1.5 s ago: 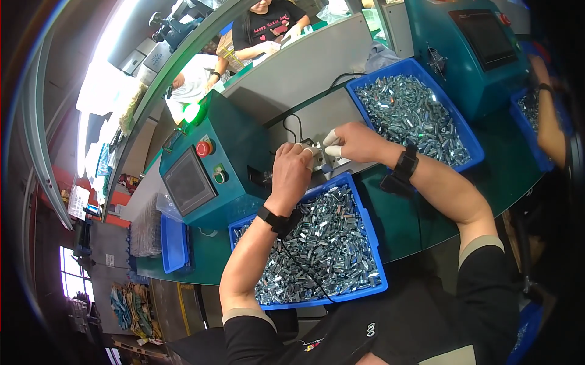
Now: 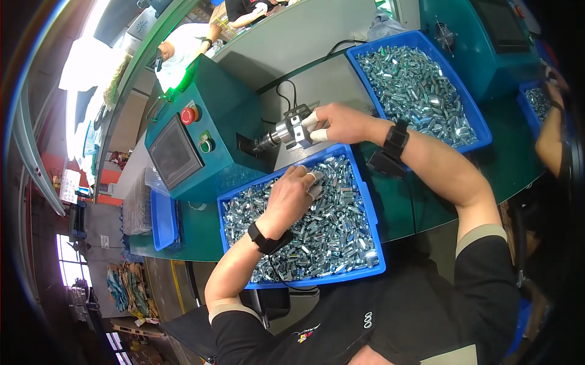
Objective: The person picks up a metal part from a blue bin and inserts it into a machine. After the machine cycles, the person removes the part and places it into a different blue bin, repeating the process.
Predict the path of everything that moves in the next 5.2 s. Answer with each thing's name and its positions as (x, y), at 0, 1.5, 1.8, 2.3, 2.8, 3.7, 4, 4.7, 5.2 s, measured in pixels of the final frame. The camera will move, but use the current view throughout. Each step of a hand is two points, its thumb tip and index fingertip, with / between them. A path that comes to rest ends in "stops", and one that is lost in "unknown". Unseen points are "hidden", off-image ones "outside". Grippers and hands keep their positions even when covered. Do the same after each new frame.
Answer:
sliding metal fixture block: (300, 131) (320, 125) (320, 125) (320, 125) (314, 127) (299, 132) (299, 132) (311, 129) (321, 126)
left hand: (317, 190)/(319, 178) (305, 122)/(306, 115) (303, 125)/(307, 118) (308, 122)/(310, 116) (299, 146)/(303, 134) (303, 193)/(304, 181) (318, 184)/(320, 171) (324, 187)/(323, 179) (315, 168)/(314, 163)
right hand: (311, 137)/(302, 128) (393, 96)/(403, 82) (359, 119)/(364, 103) (347, 125)/(348, 114) (323, 132)/(316, 122) (311, 133)/(301, 128) (310, 133)/(302, 127) (309, 118)/(315, 111) (375, 104)/(378, 92)

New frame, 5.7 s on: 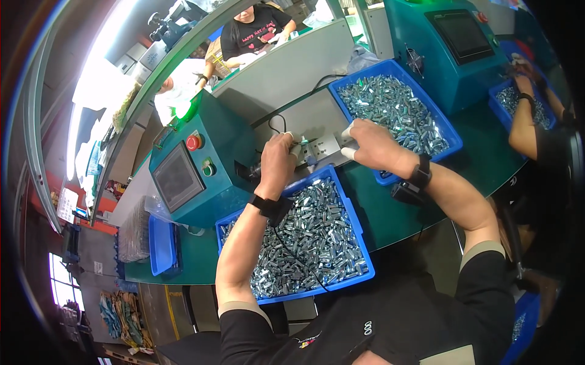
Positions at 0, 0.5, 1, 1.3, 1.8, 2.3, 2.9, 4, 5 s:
sliding metal fixture block: (309, 153) (309, 153) (305, 154) (300, 151) (289, 156) (288, 158) (306, 153) (306, 153) (298, 153)
left hand: (289, 152)/(296, 143) (289, 152)/(295, 146) (294, 152)/(297, 147) (288, 182)/(292, 171) (292, 224)/(293, 213) (310, 199)/(315, 186) (309, 206)/(306, 199) (289, 149)/(293, 143) (279, 191)/(284, 174)
right hand: (346, 150)/(348, 136) (321, 156)/(322, 144) (312, 157)/(309, 145) (311, 152)/(304, 152) (299, 157)/(292, 155) (299, 158)/(291, 157) (307, 139)/(308, 141) (356, 129)/(358, 112) (306, 160)/(302, 155)

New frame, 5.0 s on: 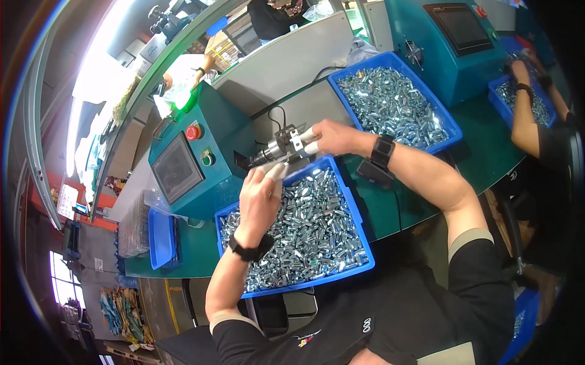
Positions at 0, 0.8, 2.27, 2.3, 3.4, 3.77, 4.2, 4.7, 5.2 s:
left hand: (278, 181)/(283, 163) (285, 213)/(285, 201) (303, 206)/(300, 198) (304, 206)/(301, 198) (288, 142)/(292, 135) (292, 140)/(294, 137) (292, 149)/(298, 136) (280, 211)/(281, 196) (287, 224)/(287, 210)
right hand: (306, 150)/(301, 145) (301, 156)/(292, 146) (342, 120)/(347, 113) (355, 114)/(361, 108) (321, 117)/(323, 115) (319, 123)/(321, 120) (317, 139)/(311, 131) (301, 151)/(292, 146) (306, 144)/(301, 140)

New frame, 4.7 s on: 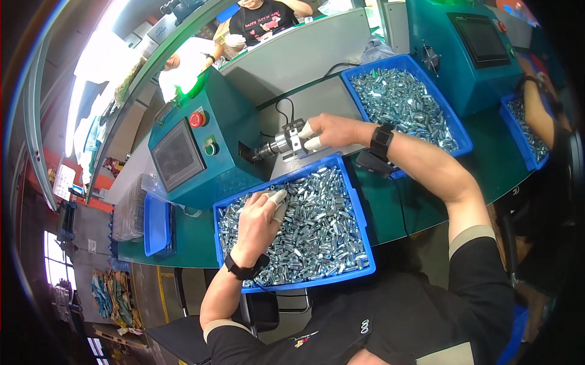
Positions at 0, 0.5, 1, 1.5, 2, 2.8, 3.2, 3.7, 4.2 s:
sliding metal fixture block: (296, 142) (305, 140) (296, 141) (295, 141) (300, 140) (316, 139) stops
left hand: (283, 207)/(285, 192) (288, 221)/(289, 206) (291, 224)/(292, 210) (290, 227)/(290, 212) (299, 223)/(298, 214) (298, 194)/(296, 188) (303, 135)/(300, 130) (303, 135)/(303, 132) (301, 140)/(306, 132)
right hand: (309, 147)/(300, 140) (315, 140)/(309, 135) (307, 149)/(299, 140) (310, 145)/(301, 139) (311, 132)/(310, 130) (341, 121)/(342, 113) (388, 131)/(395, 117) (351, 150)/(353, 135) (325, 145)/(325, 132)

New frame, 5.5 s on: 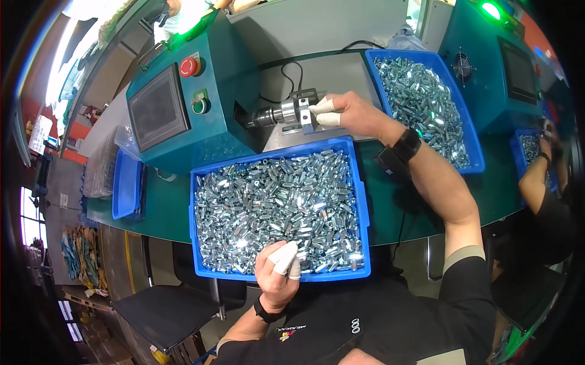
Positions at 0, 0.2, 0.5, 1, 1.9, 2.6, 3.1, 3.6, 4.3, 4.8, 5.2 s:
sliding metal fixture block: (305, 115) (305, 115) (304, 114) (310, 113) (327, 117) (327, 117) (327, 117) (325, 114) (305, 114) (303, 115) (326, 112)
left hand: (295, 256)/(294, 247) (295, 257)/(294, 248) (296, 257)/(293, 248) (305, 258)/(302, 250) (272, 215)/(270, 211) (308, 158)/(309, 148) (314, 107)/(318, 100) (295, 131)/(303, 114) (271, 250)/(266, 239) (269, 251)/(266, 240) (270, 245)/(268, 233)
right hand: (318, 121)/(308, 112) (319, 120)/(310, 111) (322, 121)/(312, 110) (330, 109)/(325, 106) (354, 96)/(360, 77) (353, 100)/(353, 84) (348, 85)/(348, 77) (333, 119)/(327, 109) (318, 122)/(307, 112) (320, 121)/(311, 113) (334, 101)/(330, 97)

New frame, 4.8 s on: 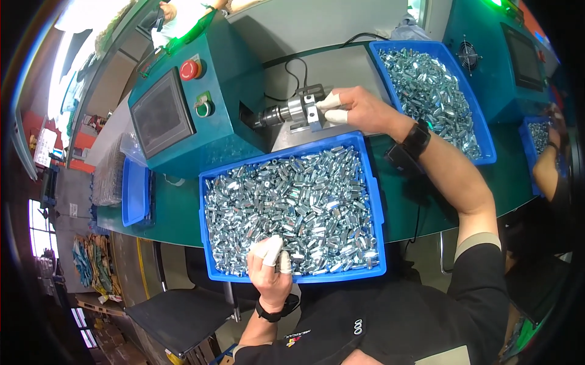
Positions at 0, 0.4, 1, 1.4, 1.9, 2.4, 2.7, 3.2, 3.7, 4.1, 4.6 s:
sliding metal fixture block: (311, 111) (334, 106) (338, 108) (342, 109) (342, 109) (341, 114) (338, 113) (321, 108) (312, 111) stops
small silver metal part: hidden hidden (287, 222) (309, 163) hidden hidden hidden hidden hidden hidden hidden
left hand: (282, 251)/(279, 240) (283, 246)/(280, 234) (283, 229)/(287, 222) (304, 170)/(308, 162) (311, 101)/(320, 96) (315, 104)/(320, 103) (309, 111)/(322, 100) (278, 246)/(275, 234) (274, 252)/(268, 241) (273, 253)/(266, 240) (279, 249)/(272, 238)
right hand: (328, 117)/(318, 108) (341, 95)/(337, 91) (321, 96)/(328, 84) (381, 92)/(386, 75) (420, 122)/(424, 102) (347, 118)/(346, 98) (339, 119)/(337, 101) (333, 119)/(320, 107) (325, 118)/(314, 109) (325, 117)/(313, 108) (329, 109)/(320, 103)

